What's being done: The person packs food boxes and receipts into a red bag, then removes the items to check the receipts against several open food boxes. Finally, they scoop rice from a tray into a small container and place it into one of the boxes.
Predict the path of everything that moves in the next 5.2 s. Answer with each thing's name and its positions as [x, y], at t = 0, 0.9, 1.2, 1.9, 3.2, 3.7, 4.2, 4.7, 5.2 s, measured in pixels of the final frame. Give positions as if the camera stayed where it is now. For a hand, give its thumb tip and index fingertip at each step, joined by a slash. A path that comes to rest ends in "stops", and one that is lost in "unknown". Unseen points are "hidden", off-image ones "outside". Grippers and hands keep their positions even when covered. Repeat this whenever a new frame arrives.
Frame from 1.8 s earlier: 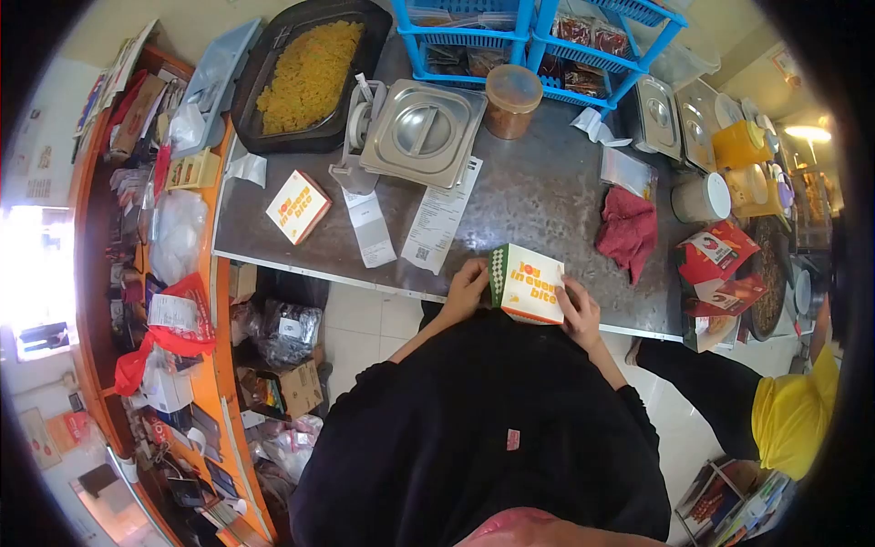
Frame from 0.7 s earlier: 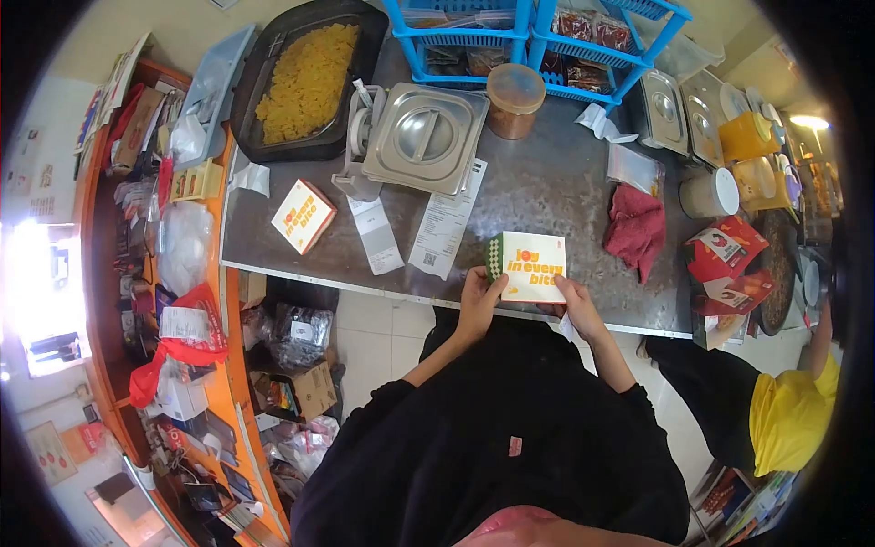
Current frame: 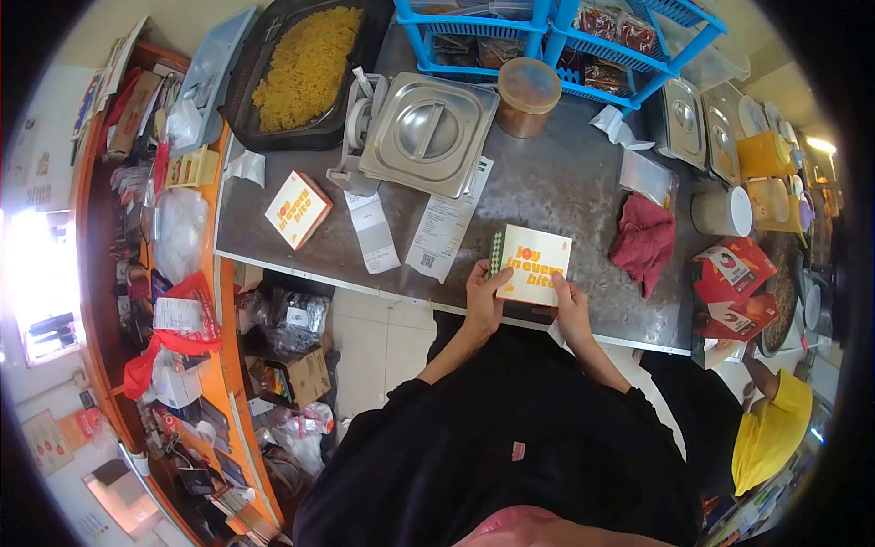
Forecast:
white burger box with green checkered sides: [532, 265] [473, 274] [410, 317] [302, 306] [290, 201] [441, 307] [582, 189] [584, 161] [584, 161]
white burger box with orange sides: [298, 209] [298, 209] [298, 209] [298, 209] [316, 215] [439, 213] [583, 223] [572, 197] [572, 197]
small white paper slip: [556, 332] [538, 354] [410, 374] hidden hidden hidden hidden hidden hidden
left hand: [506, 269]/[497, 264] [456, 276]/[459, 264] [398, 315]/[423, 303] [286, 317]/[299, 300] [273, 208]/[276, 194] [426, 318]/[407, 266] [459, 278]/[441, 244] [459, 286]/[448, 253] [628, 382]/[636, 353]
right hand: [557, 275]/[541, 280] [536, 341]/[546, 314] [414, 363]/[412, 343] [341, 322]/[344, 309] [300, 202]/[319, 189] [465, 320]/[488, 294] [597, 205]/[588, 204] [527, 334]/[520, 343] [724, 380]/[731, 373]

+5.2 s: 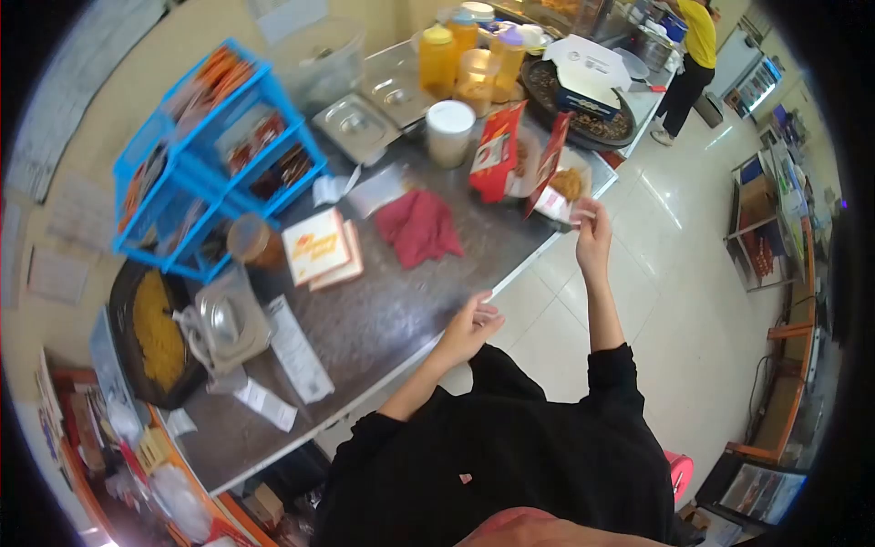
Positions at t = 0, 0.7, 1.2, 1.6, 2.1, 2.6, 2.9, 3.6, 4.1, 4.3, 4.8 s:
red meal box with chicken bites: [503, 155] [520, 169] [458, 259] [377, 309] [344, 293] [340, 293] [337, 289] [334, 296] [334, 296] [334, 296] [340, 290]
red meal box with fried chicken piece: [559, 182] [569, 196] [532, 282] [440, 334] [409, 325] stops
clear sachet of red sauce: hidden hidden hidden hidden hidden [193, 115] [203, 121] [367, 307] [361, 299] stops
paper-wrapped rice ball: [552, 204] hidden hidden [425, 353] [381, 339] stops
left hand: [501, 319]/[489, 295] [508, 213]/[490, 208] [451, 326]/[421, 306] [367, 353]/[358, 340] [334, 334]/[337, 333] [333, 339]/[321, 329] [327, 333]/[321, 324] [301, 374]/[287, 369] [309, 373]/[291, 368] [310, 368]/[291, 364] [310, 365]/[290, 363]
right hand: [582, 211]/[581, 199] [583, 179]/[580, 183] [550, 250]/[542, 252] [481, 298]/[475, 298] [317, 193]/[321, 169] [172, 104]/[181, 97] [167, 89]/[170, 84] [343, 318]/[347, 316] [276, 261]/[274, 267] [257, 170]/[246, 173] [345, 297]/[308, 297]

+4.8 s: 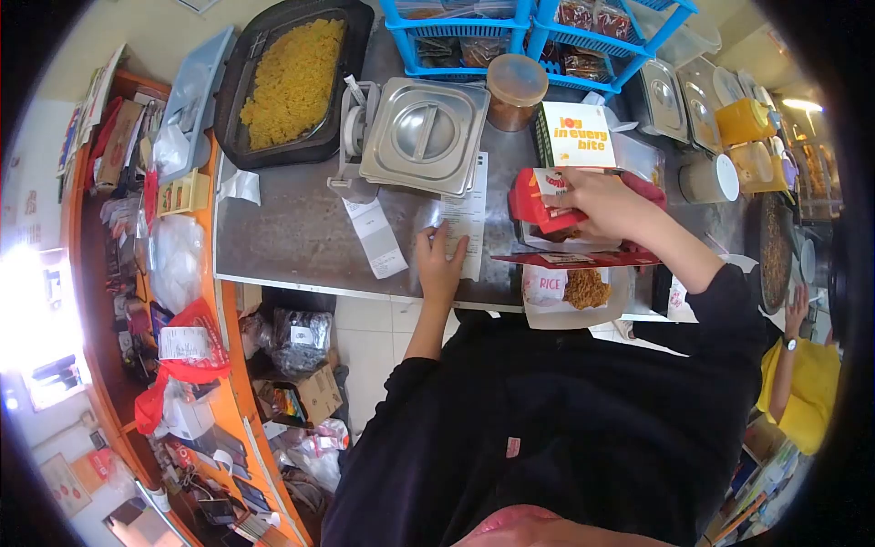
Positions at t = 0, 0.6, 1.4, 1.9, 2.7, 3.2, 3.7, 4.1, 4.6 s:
clear sachet of dark sauce: hidden hidden hidden hidden hidden hidden [575, 66] [631, 91] [540, 306]
left hand: [465, 241]/[446, 224] [465, 247]/[447, 227] [458, 268]/[437, 232] [457, 279]/[439, 238] stops
right hand: [580, 230]/[548, 196] [571, 159]/[557, 137] [538, 329]/[550, 316] [529, 312]/[536, 302] [603, 91]/[595, 86] [574, 73]/[571, 68] [593, 67]/[589, 61] [651, 59]/[641, 71] [526, 319]/[552, 318]

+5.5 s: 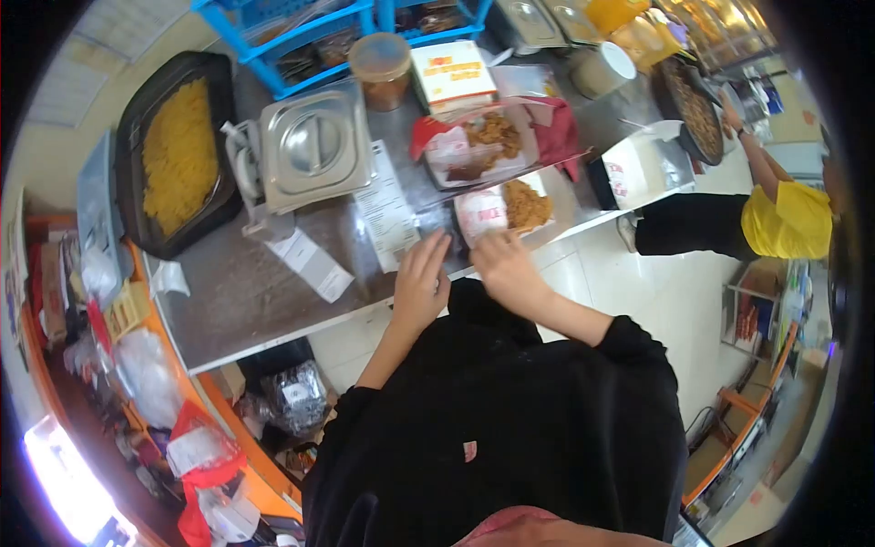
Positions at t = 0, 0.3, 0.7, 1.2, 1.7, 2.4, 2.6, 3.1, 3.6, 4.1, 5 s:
red meal box with fried chicken piece: [511, 212] [515, 214] [511, 209] [511, 209] [511, 209] [507, 210] [502, 208] [493, 201] stops
long receipt with QR code: [387, 211] [387, 211] [387, 211] [387, 211] [378, 216] [365, 265] [326, 255] [213, 255] [150, 253] [162, 172] [173, 165]
left hand: [442, 271]/[445, 237] [455, 251]/[458, 228] [403, 243]/[366, 228] [395, 238]/[361, 224] [394, 241]/[352, 219] [366, 288]/[370, 247] [338, 296]/[335, 226] [224, 300]/[218, 220] [141, 265]/[157, 202] [118, 180]/[161, 127] [123, 187]/[161, 131]
right hand: [481, 267]/[482, 256] [486, 241]/[482, 231] [558, 218]/[578, 199] [486, 282]/[503, 270] [408, 234]/[411, 224] [513, 257]/[518, 235] [498, 252]/[500, 229] [312, 294]/[313, 277] [202, 283]/[212, 287] outside outside

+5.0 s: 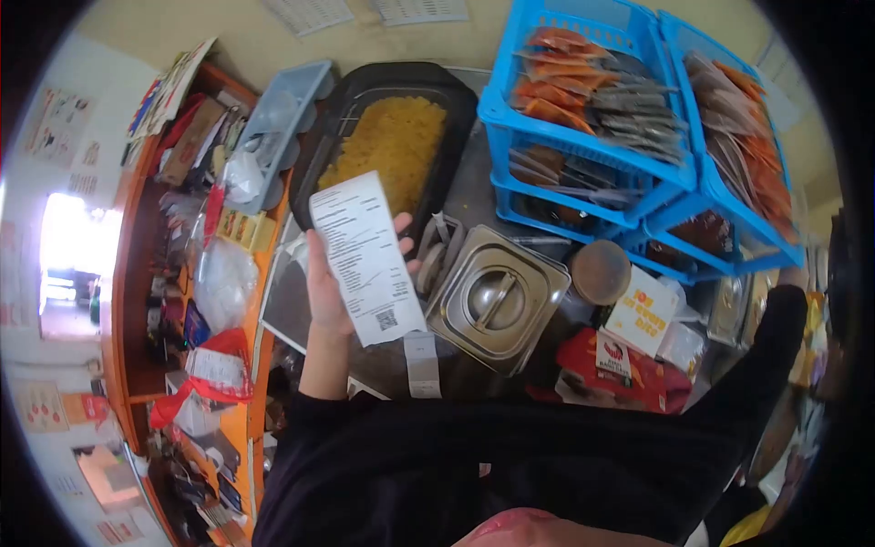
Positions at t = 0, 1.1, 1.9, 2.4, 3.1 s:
long receipt with QR code: [368, 258] [429, 314] [507, 298] [331, 243] [351, 318]
square steel pan lid: [498, 299] [498, 299] [500, 300] [357, 294] [348, 328]
metal scoop with black head: hidden hidden hidden [492, 308] [473, 296]
left hand: [306, 231]/[375, 204] [439, 335]/[458, 308] [494, 321]/[499, 269] [345, 310]/[338, 271] [347, 339]/[341, 319]
right hand: [789, 188]/[789, 194] [586, 438]/[581, 438] [828, 230]/[819, 224] [528, 463]/[533, 456] [495, 299]/[503, 291]

